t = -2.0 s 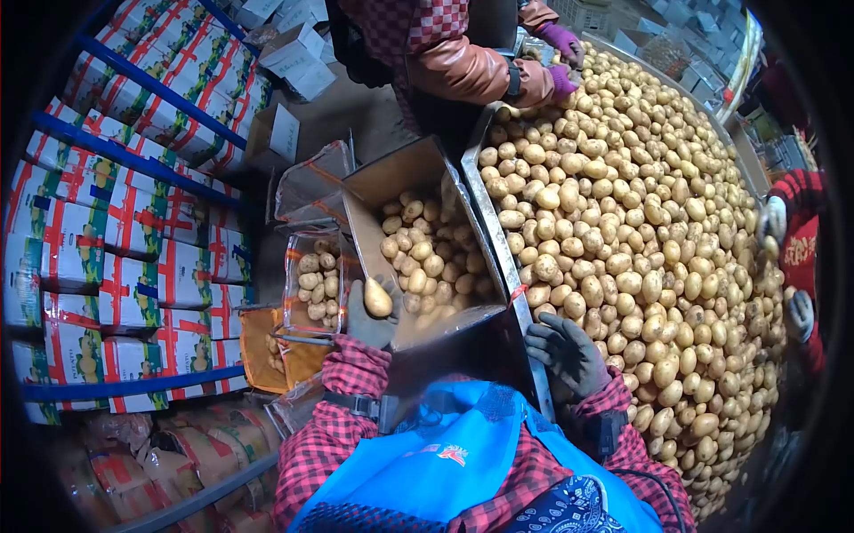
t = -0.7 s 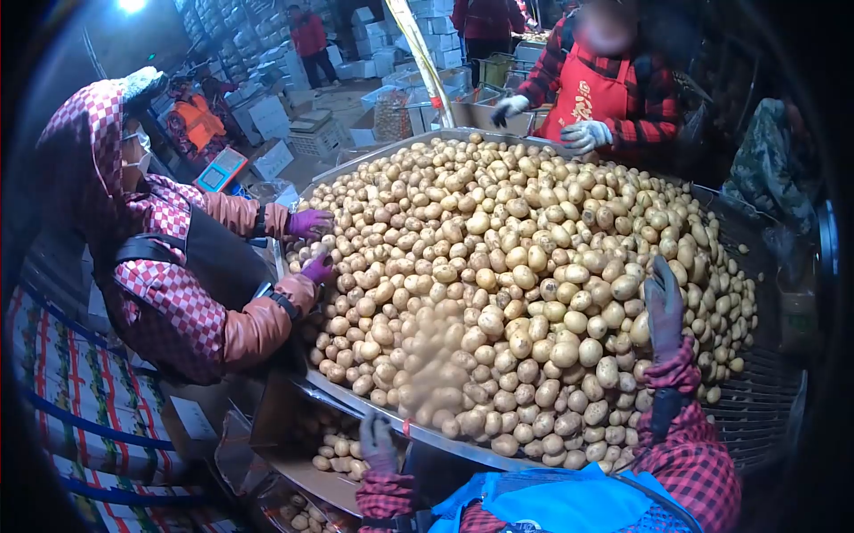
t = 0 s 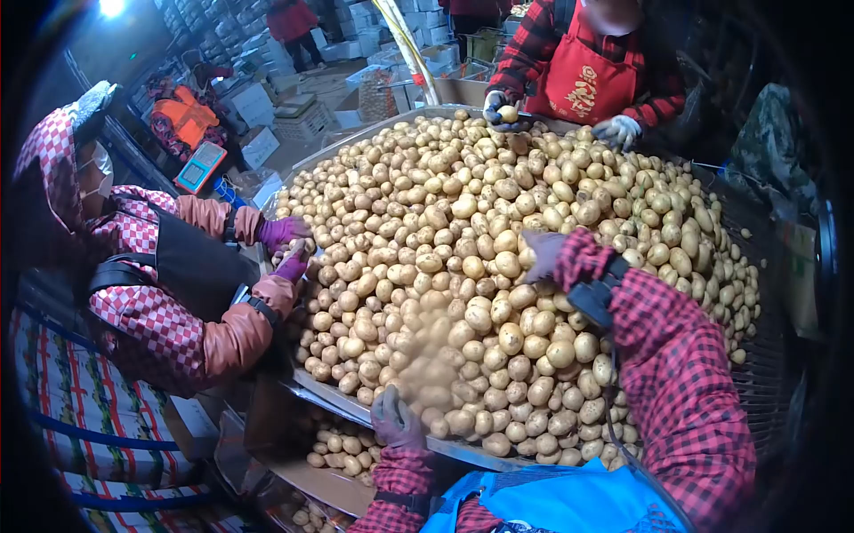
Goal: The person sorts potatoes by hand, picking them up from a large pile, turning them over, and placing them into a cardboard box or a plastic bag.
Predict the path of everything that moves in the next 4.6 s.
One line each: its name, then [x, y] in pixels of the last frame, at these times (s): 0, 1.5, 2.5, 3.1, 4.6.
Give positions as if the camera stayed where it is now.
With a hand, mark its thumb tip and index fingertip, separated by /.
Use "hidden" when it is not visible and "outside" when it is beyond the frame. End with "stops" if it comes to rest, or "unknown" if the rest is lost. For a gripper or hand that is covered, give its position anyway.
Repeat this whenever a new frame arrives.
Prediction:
yellow potato: hidden hidden hidden [548, 287] [383, 473]
left hand: [401, 404]/[392, 388] [403, 407]/[394, 394] [399, 404]/[391, 390] [400, 404]/[390, 389] [360, 478]/[377, 457]
right hand: [529, 283]/[525, 237] [532, 398]/[524, 349] [510, 413]/[501, 392] [544, 339]/[544, 303] [459, 442]/[441, 424]

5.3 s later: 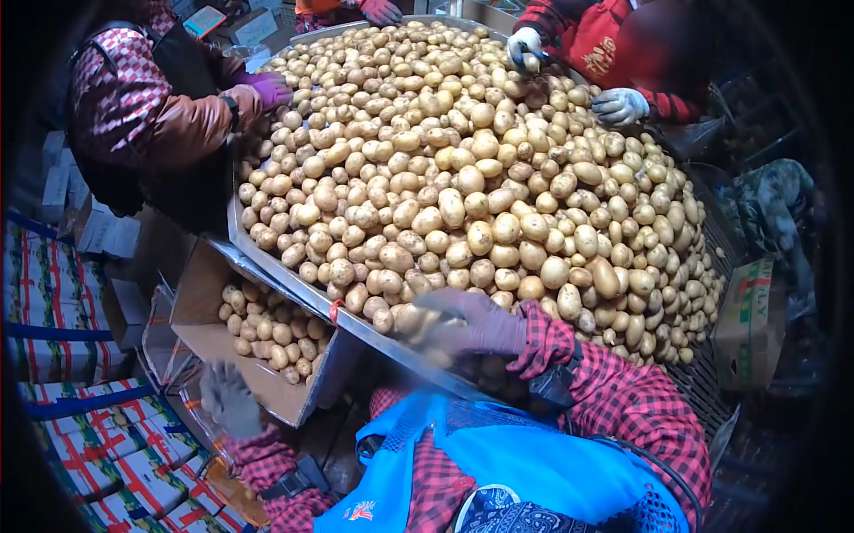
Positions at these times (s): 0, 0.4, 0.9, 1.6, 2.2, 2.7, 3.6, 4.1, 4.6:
round potato: hidden [460, 159] [464, 246] [428, 295] [336, 347] hidden hidden hidden hidden
pale yellow potato: hidden hidden hidden [384, 339] [327, 376] [274, 371] hidden hidden hidden
round potato: hidden hidden hidden hidden hidden hidden [487, 144] [463, 158] [387, 300]
left hand: [207, 388]/[213, 363] [339, 322]/[346, 301] [462, 362]/[477, 325] [403, 328]/[402, 301] [330, 362]/[332, 324] [244, 364]/[257, 346] [381, 288]/[378, 268] [375, 288]/[369, 266] [361, 275]/[392, 259]
right hand: [434, 329]/[422, 298] [453, 188]/[462, 164] [496, 213]/[455, 218] [464, 253]/[416, 271] [427, 306]/[396, 306] [427, 306]/[399, 306] [474, 160]/[488, 132] [456, 169]/[469, 149] [401, 292]/[387, 269]

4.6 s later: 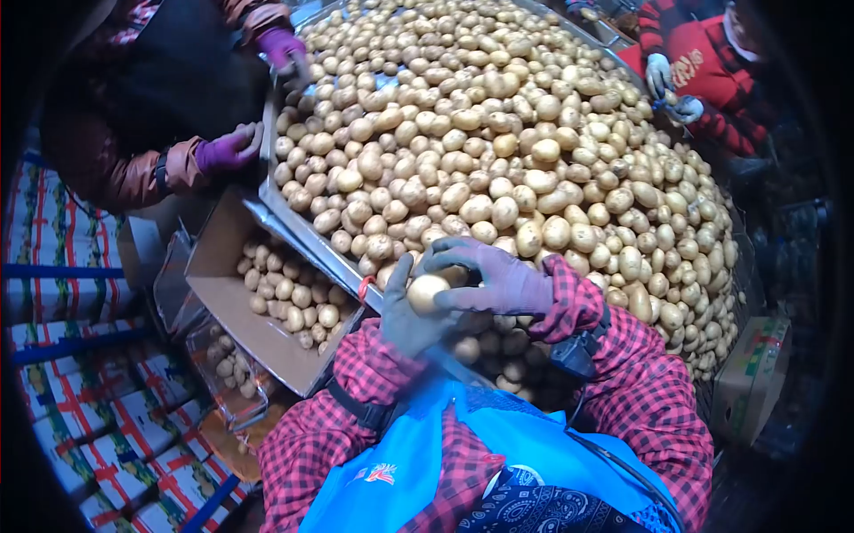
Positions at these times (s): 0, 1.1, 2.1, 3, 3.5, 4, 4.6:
round potato: [428, 293] [426, 286] [281, 373] hidden hidden hidden hidden
oval potato: hidden [478, 234] [281, 344] hidden hidden hidden hidden
pinkish potato: hidden hidden hidden hidden [515, 152] [402, 282] [396, 278]
left hand: [403, 260]/[439, 248] [433, 307]/[421, 258] [238, 355]/[262, 327] [422, 272]/[422, 248] [420, 271]/[419, 249] [378, 262]/[412, 245] [379, 255]/[400, 246]
right hand: [447, 290]/[434, 261] [502, 218]/[467, 208] [432, 312]/[408, 279] [541, 226]/[549, 179] [499, 165]/[493, 146] [458, 259]/[453, 218] [461, 188]/[466, 145]

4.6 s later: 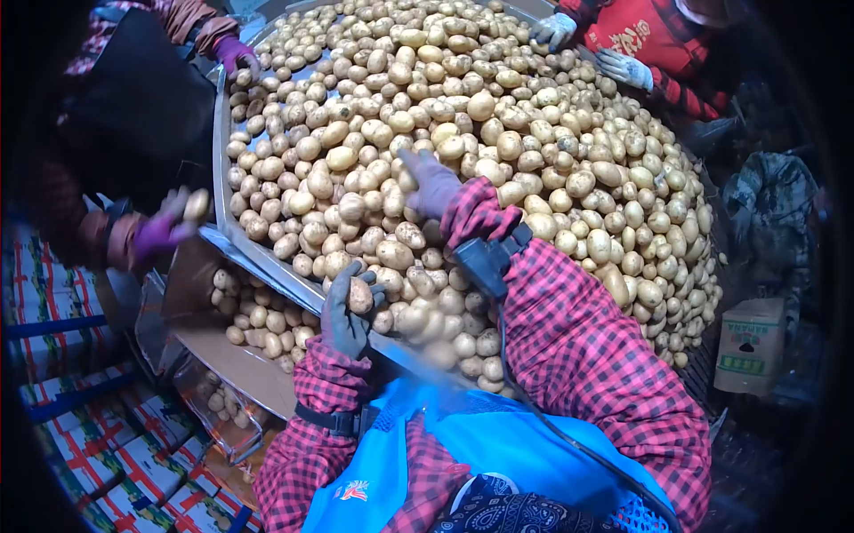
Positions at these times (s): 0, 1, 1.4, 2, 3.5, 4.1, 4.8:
pinkish potato: [359, 296] [354, 254] [363, 284] [378, 331] hidden hidden hidden
pale yellow potato: hidden [475, 108] [466, 165] [416, 232] hidden hidden hidden
round potato: hidden hidden hidden hidden [532, 225] [434, 299] [315, 314]
left hand: [338, 276]/[359, 263] [331, 264]/[334, 235] [356, 274]/[379, 246] [363, 311]/[384, 286] [226, 333]/[229, 315] [385, 291]/[415, 272] [289, 308]/[305, 287]
right hand: [413, 195]/[413, 149] [466, 128]/[466, 92] [458, 188]/[450, 147] [425, 224]/[406, 216] [518, 237]/[537, 206] [465, 286]/[461, 237] [439, 174]/[445, 152]

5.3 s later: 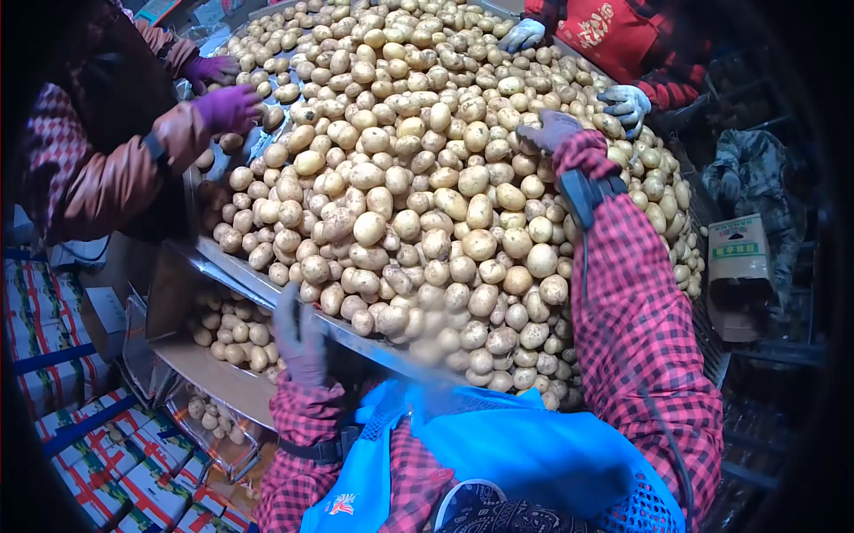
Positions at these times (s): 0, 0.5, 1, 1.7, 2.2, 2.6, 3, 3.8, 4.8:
oval yellow potato: hidden [422, 148] [422, 145] [362, 305] [362, 311] [361, 325] [354, 348] [351, 367] [323, 385]
pair of potatoes: hidden hidden hidden hidden hidden hidden hidden [420, 213] [323, 350]
left hand: [305, 310]/[291, 288] [376, 290]/[356, 258] [352, 271]/[362, 221] [325, 295]/[358, 275] [347, 319]/[353, 295] [333, 295]/[373, 301] [329, 322]/[357, 325] [329, 342]/[356, 331] [292, 344]/[322, 325]
right hand: [512, 132]/[533, 111] [440, 175]/[465, 142] [425, 175]/[427, 131] [518, 172]/[522, 130] [506, 182]/[508, 142] [515, 201]/[504, 156] [484, 207]/[458, 172] [452, 154]/[391, 200] [370, 315]/[337, 295]

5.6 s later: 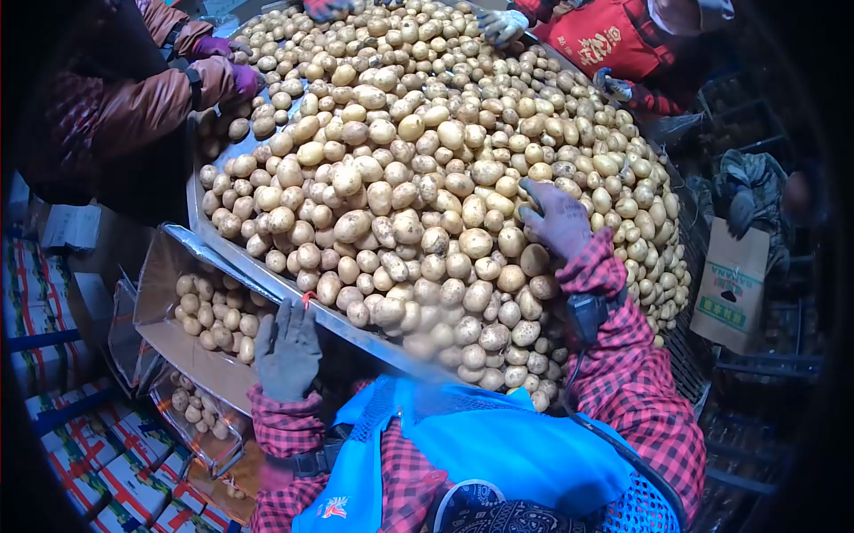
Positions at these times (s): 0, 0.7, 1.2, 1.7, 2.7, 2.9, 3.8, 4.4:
oval yellow potato: [528, 213] [387, 348] [399, 339] [413, 333] [192, 484] outside [285, 418] [256, 417]
large oblong potato: hidden hidden [603, 271] [569, 261] [370, 347] [324, 358] [279, 390] [235, 396]
small potato: hidden hidden hidden hidden [173, 461] [197, 519] hidden hidden
left hand: [262, 324]/[282, 304] [382, 326]/[405, 303] [397, 326]/[405, 275] [429, 328]/[422, 277] [175, 471]/[161, 450] [198, 527]/[184, 515] [253, 389]/[268, 360] [234, 408]/[230, 380]
right hand: [518, 213]/[524, 188] [475, 262]/[460, 222] [464, 301]/[453, 258] [561, 284]/[563, 239] [382, 364]/[361, 323] [333, 371]/[319, 330] [307, 391]/[284, 367] [318, 373]/[309, 354]

